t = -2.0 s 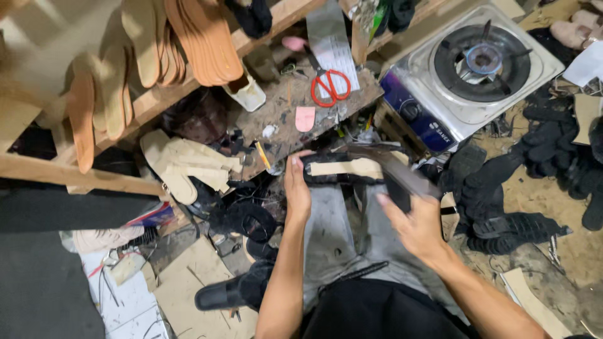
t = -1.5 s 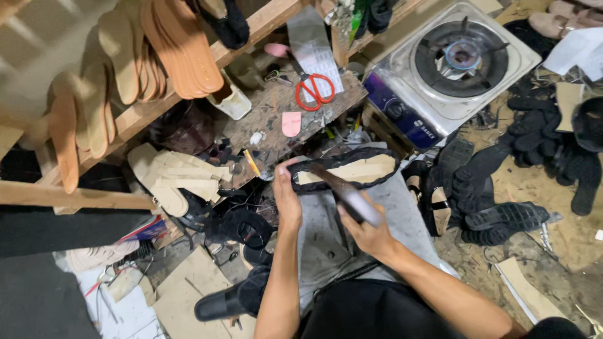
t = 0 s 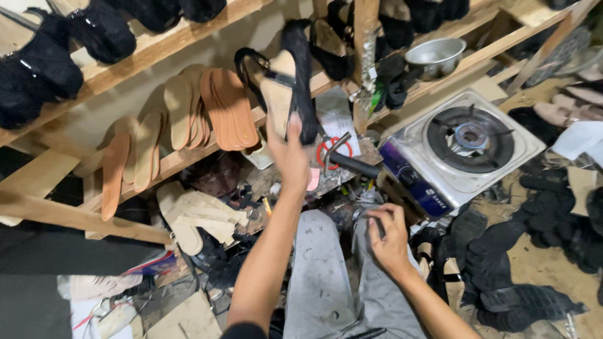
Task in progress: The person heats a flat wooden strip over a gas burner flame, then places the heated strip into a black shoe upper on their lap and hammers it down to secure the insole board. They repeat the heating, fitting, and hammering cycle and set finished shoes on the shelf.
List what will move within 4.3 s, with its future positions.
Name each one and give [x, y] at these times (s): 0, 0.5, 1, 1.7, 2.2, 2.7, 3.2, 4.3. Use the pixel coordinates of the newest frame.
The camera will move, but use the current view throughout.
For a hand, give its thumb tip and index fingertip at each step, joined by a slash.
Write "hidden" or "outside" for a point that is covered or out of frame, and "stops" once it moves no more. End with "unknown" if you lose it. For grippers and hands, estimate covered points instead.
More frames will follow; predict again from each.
black buckled shoe on a last: [331, 49] [331, 49] [313, 57] [360, 239] [361, 242] [355, 243] [343, 247] [354, 232]
flat beige strip: hidden hidden hidden hidden [213, 213] [217, 212] [343, 228] [481, 120]
left hand: [293, 120]/[280, 106] [335, 60]/[310, 34] [307, 63]/[290, 57] [312, 226]/[318, 218] [240, 213]/[232, 213] [250, 231]/[220, 219] [308, 241]/[319, 223] [316, 229]/[310, 217]
right hand: [371, 221]/[370, 214] [368, 222]/[367, 214] [369, 218]/[367, 212] [415, 239]/[426, 220] [427, 242]/[430, 224] [414, 242]/[420, 230] [400, 228]/[393, 220] [499, 130]/[498, 133]

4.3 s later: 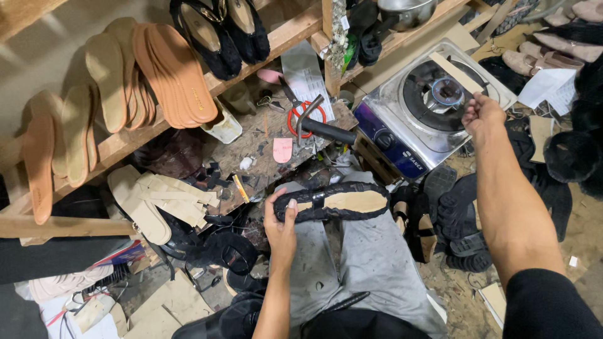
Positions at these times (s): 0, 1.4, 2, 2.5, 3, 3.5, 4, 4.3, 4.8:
flat beige strip: [456, 73] [463, 81] [464, 82] [468, 85] [343, 186] [338, 191] [338, 193] [339, 195] [343, 194]
left hand: [293, 204]/[286, 191] [295, 202]/[286, 191] [295, 201]/[287, 191] [296, 194]/[284, 181] [273, 193]/[289, 183] [271, 193]/[288, 183] [273, 194]/[288, 183] [300, 193]/[289, 184] [303, 194]/[292, 185]
right hand: [473, 84]/[472, 87] [481, 90]/[482, 98] [482, 90]/[483, 96] [484, 93]/[485, 100] [389, 191]/[389, 193] [384, 193]/[383, 195] [384, 194]/[383, 196] [386, 190]/[383, 191] [337, 144]/[332, 119]

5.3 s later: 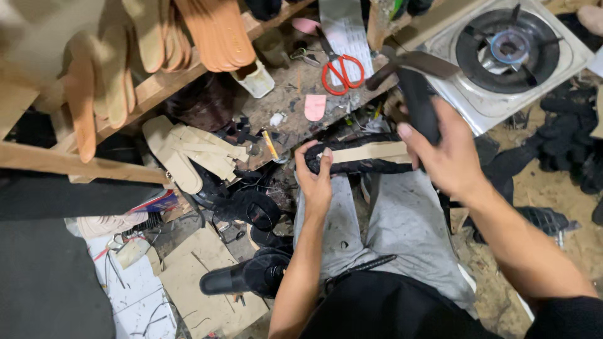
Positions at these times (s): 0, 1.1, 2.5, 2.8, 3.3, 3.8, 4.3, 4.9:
black-handled metal hammer: [416, 92] [423, 174] [426, 213] [415, 182] [439, 188] [435, 252] stops
black buckled shoe on a last: [363, 155] [365, 156] [371, 159] [367, 161] [367, 162] [383, 198] outside outside
left hand: [328, 153]/[316, 144] [326, 154]/[315, 142] [303, 156]/[318, 148] [302, 153]/[316, 142] [301, 154]/[317, 147] [341, 202]/[346, 190] outside outside
right hand: [405, 133]/[412, 119] [422, 185]/[423, 193] [402, 213]/[403, 200] [404, 202]/[415, 180] [422, 208]/[423, 209] [464, 212]/[456, 215] [378, 225]/[379, 231] [370, 226]/[374, 229]

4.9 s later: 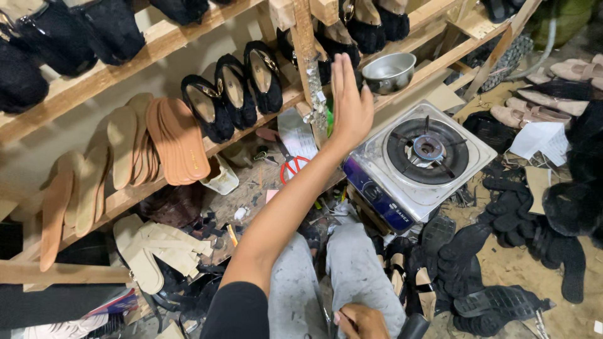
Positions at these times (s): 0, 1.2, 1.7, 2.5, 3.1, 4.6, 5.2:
black strapped shoe on a last: [306, 52] [332, 36] [382, 43] [332, 270] [332, 270] [333, 263] [324, 252]
flat beige strip: hidden hidden hidden hidden [176, 239] [431, 129] [437, 132]
left hand: [364, 88]/[341, 55] [328, 26]/[307, 16] [375, 72]/[361, 44] [241, 246]/[241, 242] [210, 237]/[185, 237] [292, 261]/[284, 249] [284, 247]/[278, 238]
right hand: [338, 315]/[343, 318] [337, 311]/[343, 317] [339, 311]/[348, 318] [371, 292]/[364, 301] [373, 295]/[368, 305] [449, 142]/[449, 143] [452, 147]/[455, 148]

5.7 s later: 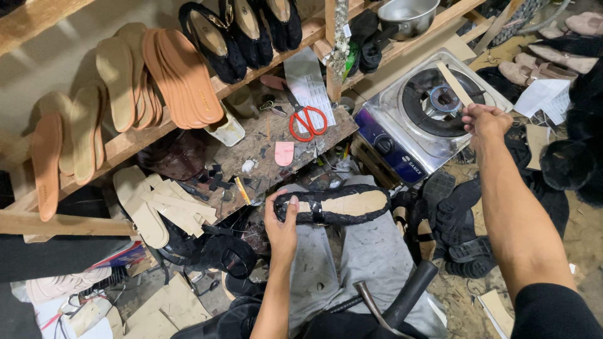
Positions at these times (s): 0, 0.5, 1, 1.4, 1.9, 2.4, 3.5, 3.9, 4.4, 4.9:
black-handled metal hammer: [405, 299] [405, 299] [405, 299] [405, 299] [405, 299] [405, 299] [345, 220] [343, 221] [415, 251] [404, 243]
black strapped shoe on a last: [333, 205] [333, 205] [332, 206] [331, 203] [340, 203] [334, 203] [341, 197] stops
flat beige strip: [455, 85] [456, 84] [456, 89] [460, 95] [344, 193] [337, 200] [341, 197] [343, 196] [336, 198] [334, 197]
left hand: [294, 200]/[288, 192] [295, 200]/[288, 192] [295, 200]/[286, 193] [295, 198]/[281, 184] [278, 196]/[292, 190] [298, 199]/[292, 190] [278, 196]/[291, 189] stops
right hand: [470, 99]/[473, 102] [471, 97]/[475, 101] [471, 101]/[474, 104] [474, 108]/[478, 110] [392, 195]/[390, 189] [375, 196]/[374, 195] [344, 240]/[345, 221] [342, 240]/[345, 224] [381, 238]/[374, 245] [388, 238]/[390, 229]

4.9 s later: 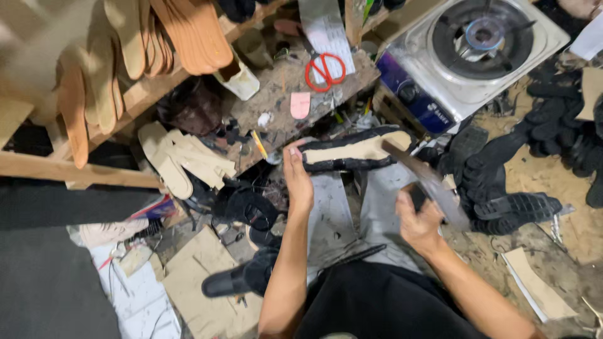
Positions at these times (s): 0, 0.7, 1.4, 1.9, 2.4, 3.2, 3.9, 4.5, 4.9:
black-handled metal hammer: [421, 188] [427, 173] [426, 253] stops
black strapped shoe on a last: [356, 151] [351, 152] [334, 120] outside outside outside hidden hidden hidden
black buckled shoe on a last: hidden hidden hidden outside outside outside [362, 171] stops
flat beige strip: hidden hidden hidden hidden hidden hidden hidden [196, 150] [224, 160]
left hand: [292, 152]/[305, 146] [289, 148]/[301, 141] [307, 152]/[303, 135] outside outside [368, 33]/[387, 9] [255, 156]/[255, 154] [216, 156]/[202, 153] [235, 170]/[224, 162]
right hand: [406, 189]/[409, 180] [412, 191]/[410, 189] [424, 197]/[415, 200] [378, 215]/[379, 216] [363, 203]/[369, 204] [371, 203]/[375, 205] [383, 206]/[385, 213] [384, 206]/[385, 212] [374, 206]/[372, 209]

